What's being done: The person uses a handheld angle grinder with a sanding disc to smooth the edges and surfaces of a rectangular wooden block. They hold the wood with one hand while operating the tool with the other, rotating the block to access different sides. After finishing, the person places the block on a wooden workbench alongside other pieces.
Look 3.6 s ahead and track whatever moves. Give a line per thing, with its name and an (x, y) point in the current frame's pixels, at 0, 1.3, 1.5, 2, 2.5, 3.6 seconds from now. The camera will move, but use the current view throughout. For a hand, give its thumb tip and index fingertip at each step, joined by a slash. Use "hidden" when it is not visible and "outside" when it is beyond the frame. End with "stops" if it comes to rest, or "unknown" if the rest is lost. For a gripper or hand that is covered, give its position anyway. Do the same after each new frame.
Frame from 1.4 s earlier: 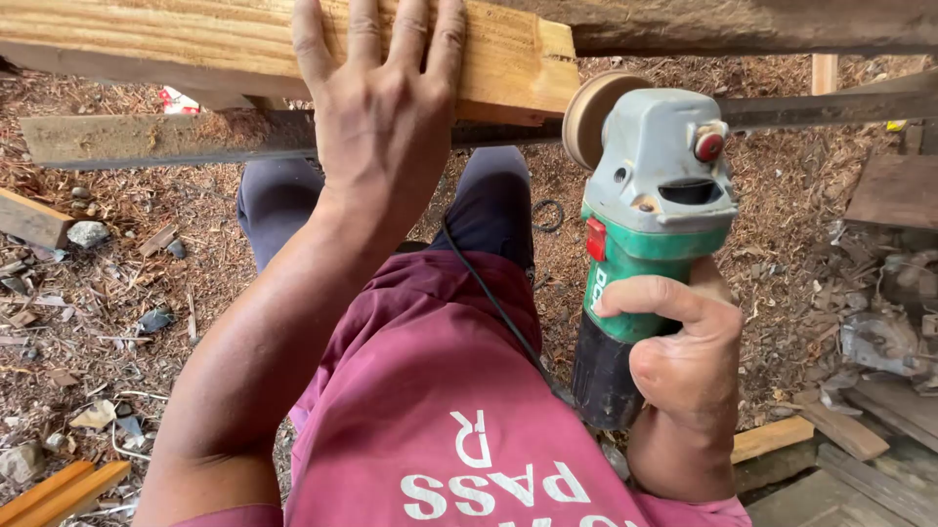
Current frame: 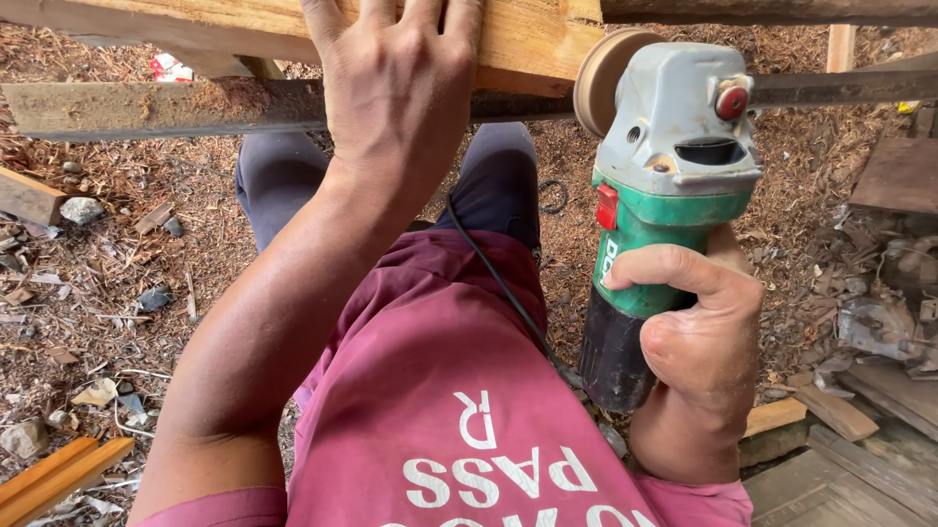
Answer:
green and gray angle grinder: (663, 212) (669, 212) (673, 209) (671, 208) (692, 209) (675, 207)
pale wooden block with tenon: (300, 22) (310, 25) (306, 25) (308, 24) (309, 23) (312, 39)
left hand: (444, 35)/(462, 1) (438, 39)/(453, 19) (429, 38)/(449, 24) (417, 39)/(441, 40) (412, 39)/(441, 34) (440, 46)/(455, 34)
right hand: (665, 318)/(612, 286) (666, 326)/(619, 284) (668, 324)/(624, 278) (668, 322)/(619, 280) (677, 330)/(646, 278) (668, 325)/(629, 276)

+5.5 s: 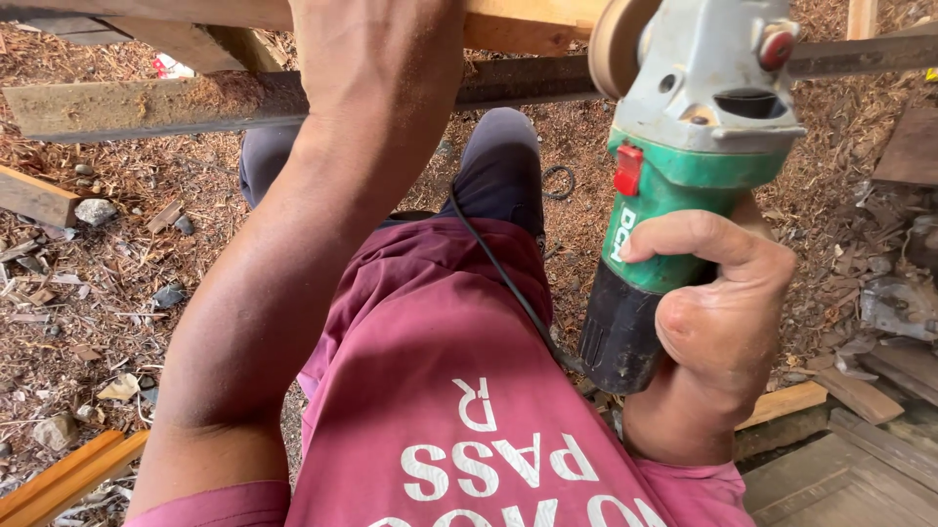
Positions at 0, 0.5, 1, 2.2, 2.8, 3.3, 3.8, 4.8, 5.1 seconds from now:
green and gray angle grinder: (686, 179) (690, 207) (677, 238) (604, 270) (569, 283) (635, 256) (626, 256) (631, 223) (626, 245)
right hand: (678, 312)/(629, 258) (684, 310)/(652, 262) (666, 313)/(653, 283) (647, 346)/(582, 336) (630, 351)/(549, 360) (673, 340)/(604, 321) (665, 334)/(597, 323) (670, 317)/(605, 295) (662, 340)/(590, 317)

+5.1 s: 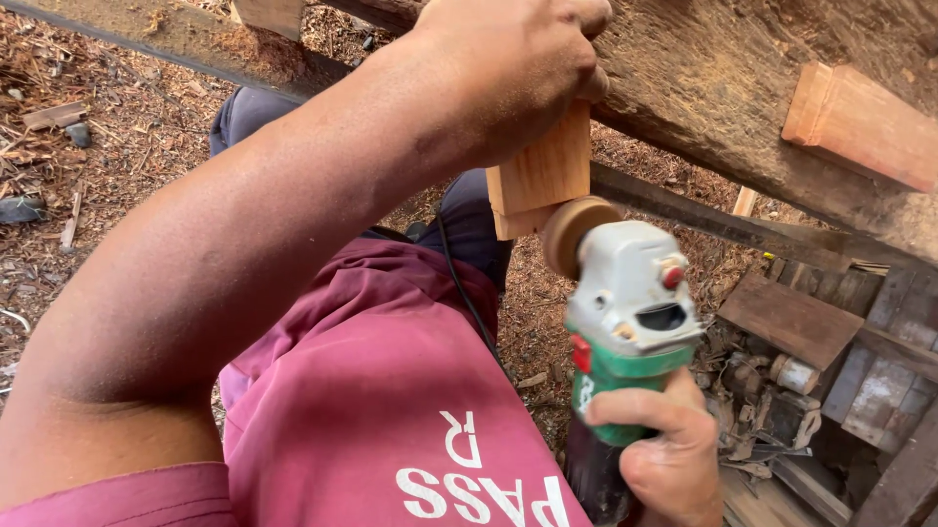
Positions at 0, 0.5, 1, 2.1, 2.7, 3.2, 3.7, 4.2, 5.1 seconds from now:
green and gray angle grinder: (630, 360) (618, 357) (662, 345) (680, 338) (698, 248) (707, 235) (710, 230) (711, 231) (725, 241)
pale wooden block with tenon: (539, 88) (542, 89) outside outside outside outside outside outside outside
left hand: (549, 79)/(552, 109) (532, 75)/(548, 105) outside (506, 0)/outside (540, 60)/outside (554, 62)/outside (545, 56)/outside (547, 60)/outside (571, 47)/outside
right hand: (636, 447)/(590, 415) (622, 436)/(578, 412) (640, 412)/(638, 388) (643, 408)/(638, 380) (653, 335)/(639, 295) (662, 329)/(643, 284) (665, 326)/(648, 279) (664, 327)/(648, 281) (683, 348)/(663, 296)

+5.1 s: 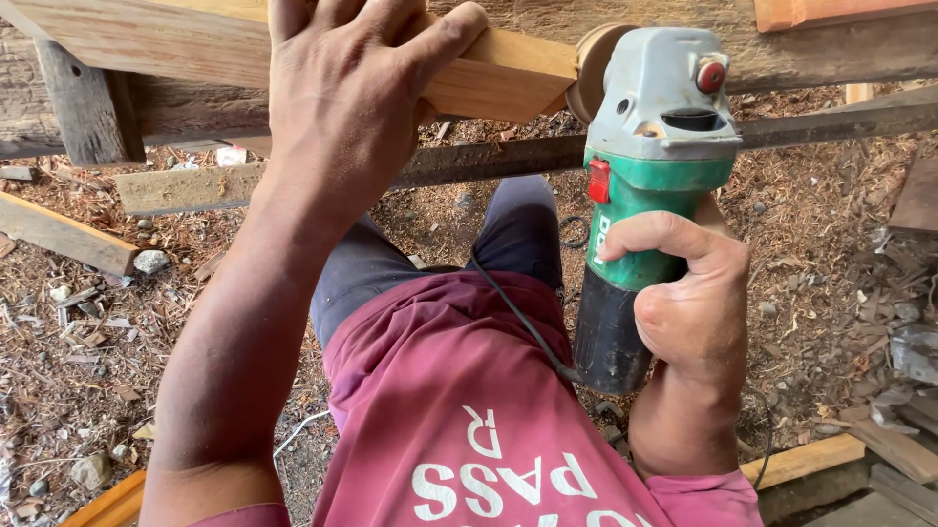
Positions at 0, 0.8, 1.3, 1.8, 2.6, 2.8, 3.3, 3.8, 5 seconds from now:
green and gray angle grinder: (651, 187) (643, 161) (651, 161) (650, 168) (648, 170) (641, 157) (684, 183) (677, 255) (635, 241)
pale wooden block with tenon: (293, 41) (290, 33) (291, 36) (293, 39) (292, 37) (293, 33) (289, 38) (297, 108) (305, 109)
left hand: (442, 94)/(476, 15) (419, 90)/outside unknown
right hand: (656, 300)/(608, 260) (645, 270)/(598, 233) (654, 266)/(607, 230) (652, 286)/(606, 244) (646, 276)/(602, 239) (638, 268)/(594, 227) (680, 287)/(637, 244) (673, 363)/(632, 321) (642, 344)/(598, 306)

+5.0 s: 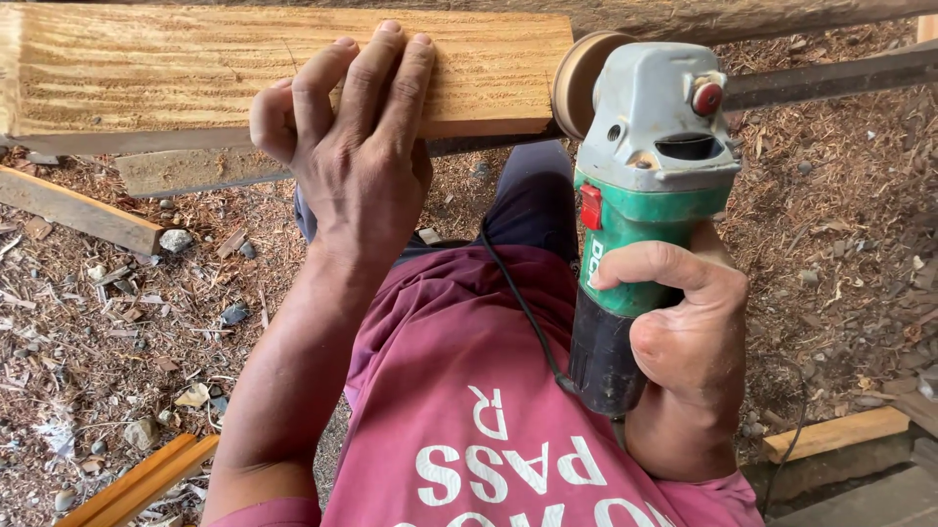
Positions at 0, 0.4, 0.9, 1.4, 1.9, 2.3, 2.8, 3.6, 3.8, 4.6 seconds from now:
green and gray angle grinder: (645, 212) (642, 211) (669, 207) (643, 214) (642, 215) (664, 210) (675, 205) (650, 212) (696, 209) (696, 209)
pale wooden block with tenon: (271, 76) (272, 78) (274, 78) (275, 80) (273, 81) (271, 78) (269, 74) (278, 82) (267, 65) outside
left hand: (391, 108)/(422, 48) (397, 108)/(422, 46) (396, 111)/(424, 49) (396, 109)/(424, 48) (396, 106)/(424, 47) (398, 103)/(424, 42) (399, 114)/(419, 37) (395, 113)/(423, 48) (394, 80)/(415, 30) (487, 60)/outside
right hand: (652, 326)/(602, 285) (655, 321)/(599, 286) (665, 328)/(622, 283) (654, 320)/(594, 285) (651, 324)/(594, 289) (663, 336)/(615, 286) (675, 333)/(627, 284) (665, 329)/(613, 288) (688, 329)/(650, 276) (692, 308)/(651, 275)

